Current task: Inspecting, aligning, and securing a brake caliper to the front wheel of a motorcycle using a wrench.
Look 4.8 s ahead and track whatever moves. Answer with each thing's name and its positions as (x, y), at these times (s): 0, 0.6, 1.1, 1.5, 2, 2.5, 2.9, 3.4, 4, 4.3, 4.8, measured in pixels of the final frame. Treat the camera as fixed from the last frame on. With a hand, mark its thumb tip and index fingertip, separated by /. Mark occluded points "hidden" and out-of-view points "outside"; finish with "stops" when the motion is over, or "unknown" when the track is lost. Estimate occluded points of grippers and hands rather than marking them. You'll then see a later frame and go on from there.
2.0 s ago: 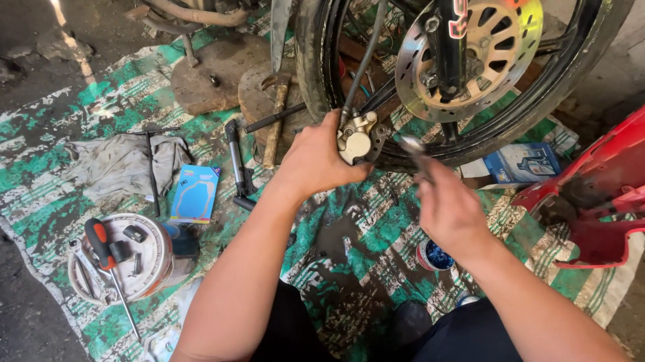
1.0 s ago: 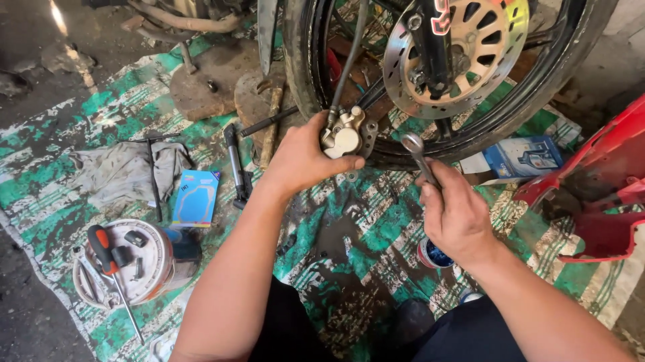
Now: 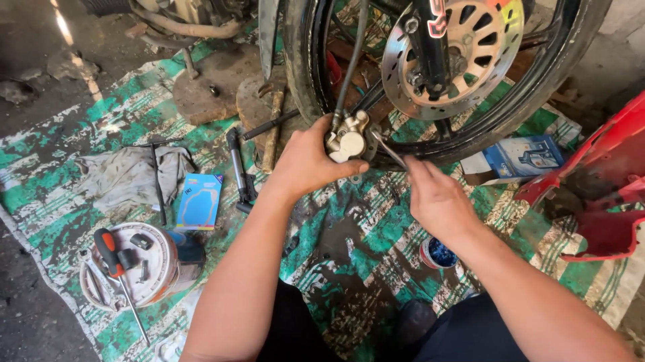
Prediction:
metal brake caliper: (351, 139) (350, 134) (351, 134) (350, 135) (355, 150) (356, 150) (354, 150) (350, 153) (349, 137) stops
silver combination wrench: (396, 158) (400, 171) (400, 162) (423, 155) (448, 130) (419, 110) (423, 104) (424, 107) (391, 158) (414, 158) (404, 148)
left hand: (365, 169)/(335, 121) (365, 164)/(334, 118) (365, 165)/(335, 118) (363, 165)/(334, 118) (316, 151)/(358, 137) (329, 163)/(363, 129) (317, 163)/(351, 142) (331, 166)/(363, 126) (364, 158)/(333, 120) stops
right hand: (416, 175)/(405, 158) (408, 186)/(405, 170) (416, 178)/(404, 162) (424, 174)/(424, 162) (399, 186)/(431, 131) (397, 132)/(391, 114) (393, 133)/(390, 119) (410, 144)/(404, 119) (411, 184)/(404, 159) (414, 175)/(406, 159) (413, 176)/(405, 149)

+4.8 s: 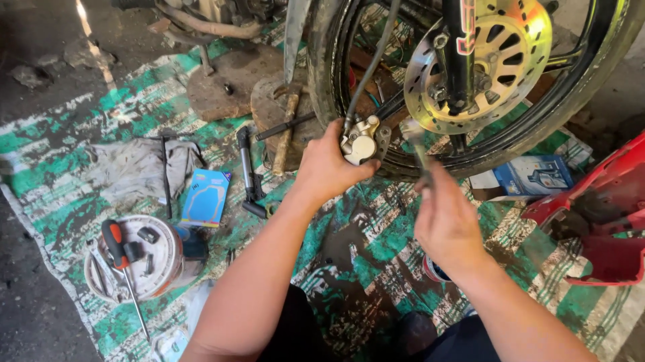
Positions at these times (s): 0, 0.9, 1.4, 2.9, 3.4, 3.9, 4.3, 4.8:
metal brake caliper: (364, 142) (363, 139) (362, 141) (373, 159) (370, 160) (367, 164) (368, 169) (367, 170)
silver combination wrench: (422, 159) (420, 172) (414, 177) (462, 161) (442, 155) (416, 147) (416, 161) (412, 161)
left hand: (379, 163)/(346, 126) (377, 164)/(344, 125) (381, 168)/(346, 126) (355, 166)/(372, 140) (333, 155)/(366, 152) (326, 161)/(364, 158) (334, 186)/(368, 162) (339, 199)/(367, 140)
right hand: (430, 187)/(424, 160) (430, 193)/(422, 174) (426, 200)/(421, 183) (437, 188)/(440, 173) (406, 197)/(415, 164) (384, 189)/(395, 168) (383, 199)/(393, 180) (382, 196)/(389, 174)

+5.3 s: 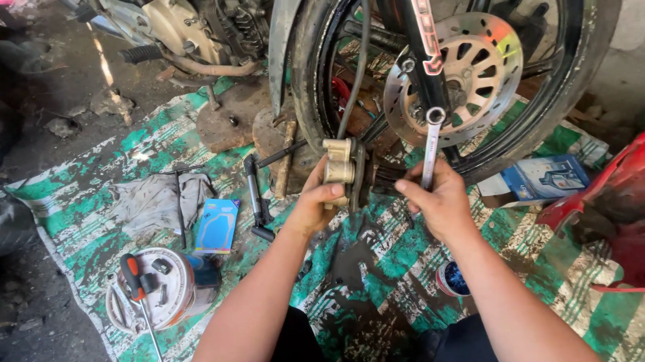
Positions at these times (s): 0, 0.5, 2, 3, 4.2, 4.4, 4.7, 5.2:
metal brake caliper: (348, 175) (358, 176) (375, 131) (358, 151) (362, 138) (365, 136) (374, 136) (377, 133)
silver combination wrench: (429, 155) (402, 160) (492, 163) (435, 159) (473, 159) (482, 164) (486, 165) (480, 167)
left hand: (341, 190)/(344, 153) (348, 190)/(354, 157) (410, 139)/(340, 130) (371, 158)/(349, 135) (388, 149)/(343, 133) (393, 148)/(342, 133) (405, 147)/(349, 131) (407, 144)/(350, 124)
right hand: (398, 185)/(412, 173) (370, 207)/(389, 178) (469, 195)/(477, 187) (411, 178)/(412, 169) (449, 184)/(451, 171) (459, 186)/(460, 175) stops

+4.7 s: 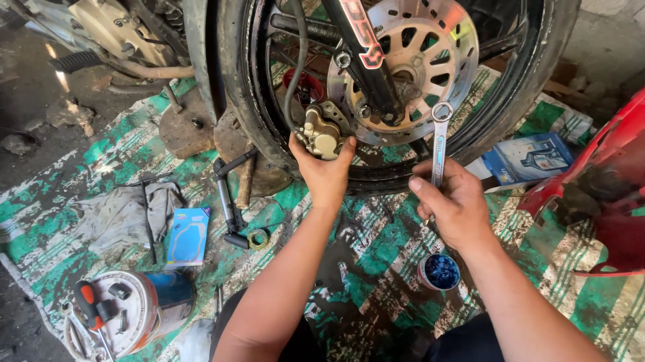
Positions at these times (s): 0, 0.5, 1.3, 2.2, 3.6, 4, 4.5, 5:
metal brake caliper: (322, 132) (322, 129) (305, 134) (298, 175) (324, 130) (328, 129) (320, 106) (325, 98)
silver combination wrench: (438, 157) (434, 159) (416, 148) (359, 154) (441, 153) (443, 155) (440, 155) (428, 154)
left hand: (355, 142)/(296, 129) (356, 140)/(293, 122) (332, 153)/(291, 127) (287, 200)/(294, 153) (356, 141)/(294, 126) (359, 136)/(299, 123) (355, 123)/(287, 92) (363, 120)/(293, 80)
right hand: (415, 185)/(419, 172) (413, 181)/(416, 173) (393, 177)/(402, 170) (339, 193)/(349, 172) (419, 184)/(421, 175) (422, 181)/(426, 175) (422, 178)/(426, 175) (411, 177)/(415, 174)

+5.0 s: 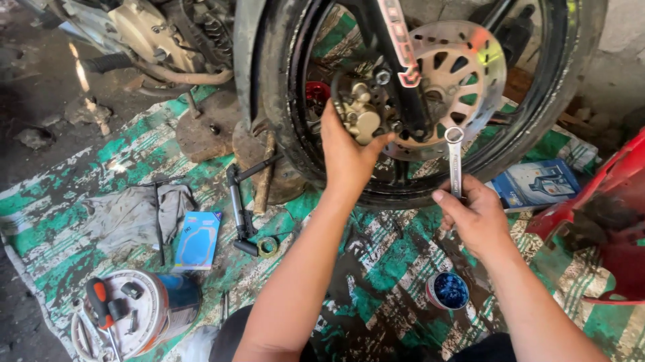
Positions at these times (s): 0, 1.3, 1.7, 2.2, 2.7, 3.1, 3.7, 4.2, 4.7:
metal brake caliper: (363, 115) (363, 111) (353, 110) (356, 113) (351, 111) (350, 112) (357, 116) stops
silver combination wrench: (456, 174) (485, 140) (443, 99) (447, 94) (432, 105) (435, 109) (400, 135) (407, 143) (397, 135)
left hand: (398, 137)/(333, 95) (391, 137)/(335, 97) (391, 128)/(325, 96) (386, 128)/(335, 100) (387, 123)/(341, 93) (382, 121)/(336, 96) (382, 127)/(342, 98) (382, 127)/(349, 96) (384, 126)/(348, 95)
right hand: (438, 195)/(442, 193) (471, 152)/(471, 144) (421, 111)/(431, 101) (416, 112)/(434, 95) (405, 118)/(422, 95) (408, 120)/(424, 99) (411, 165)/(408, 145) (417, 173)/(416, 155) (411, 169)/(408, 151)

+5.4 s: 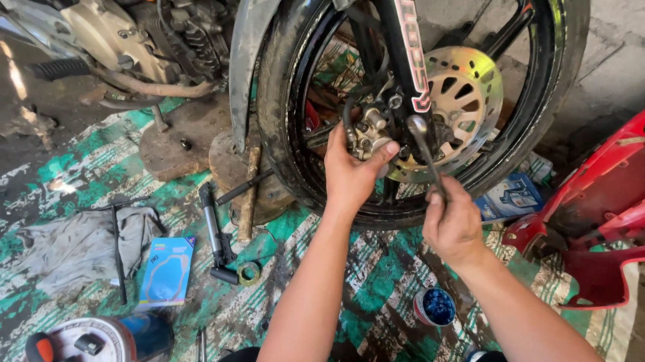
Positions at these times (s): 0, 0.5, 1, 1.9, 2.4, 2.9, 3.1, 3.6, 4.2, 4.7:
metal brake caliper: (372, 133) (372, 132) (368, 130) (357, 137) (357, 131) (355, 133) (356, 133) (358, 134) stops
silver combination wrench: (430, 163) (423, 160) (438, 149) (466, 152) (436, 180) (407, 190) (405, 189) (403, 190) (419, 173) (413, 158)
left hand: (400, 146)/(357, 114) (401, 148)/(356, 114) (398, 144)/(353, 114) (382, 137)/(342, 117) (379, 133)/(339, 109) (373, 133)/(335, 111) (372, 132)/(334, 110) (378, 132)/(339, 110) (388, 135)/(347, 111) (388, 132)/(345, 108)
right hand: (435, 194)/(437, 176) (431, 192)/(433, 175) (449, 193)/(449, 173) (469, 193)/(472, 172) (450, 206)/(445, 186) (419, 209)/(418, 195) (419, 207)/(418, 195) (413, 206)/(413, 195) (433, 203)/(429, 189) (419, 189)/(422, 175)

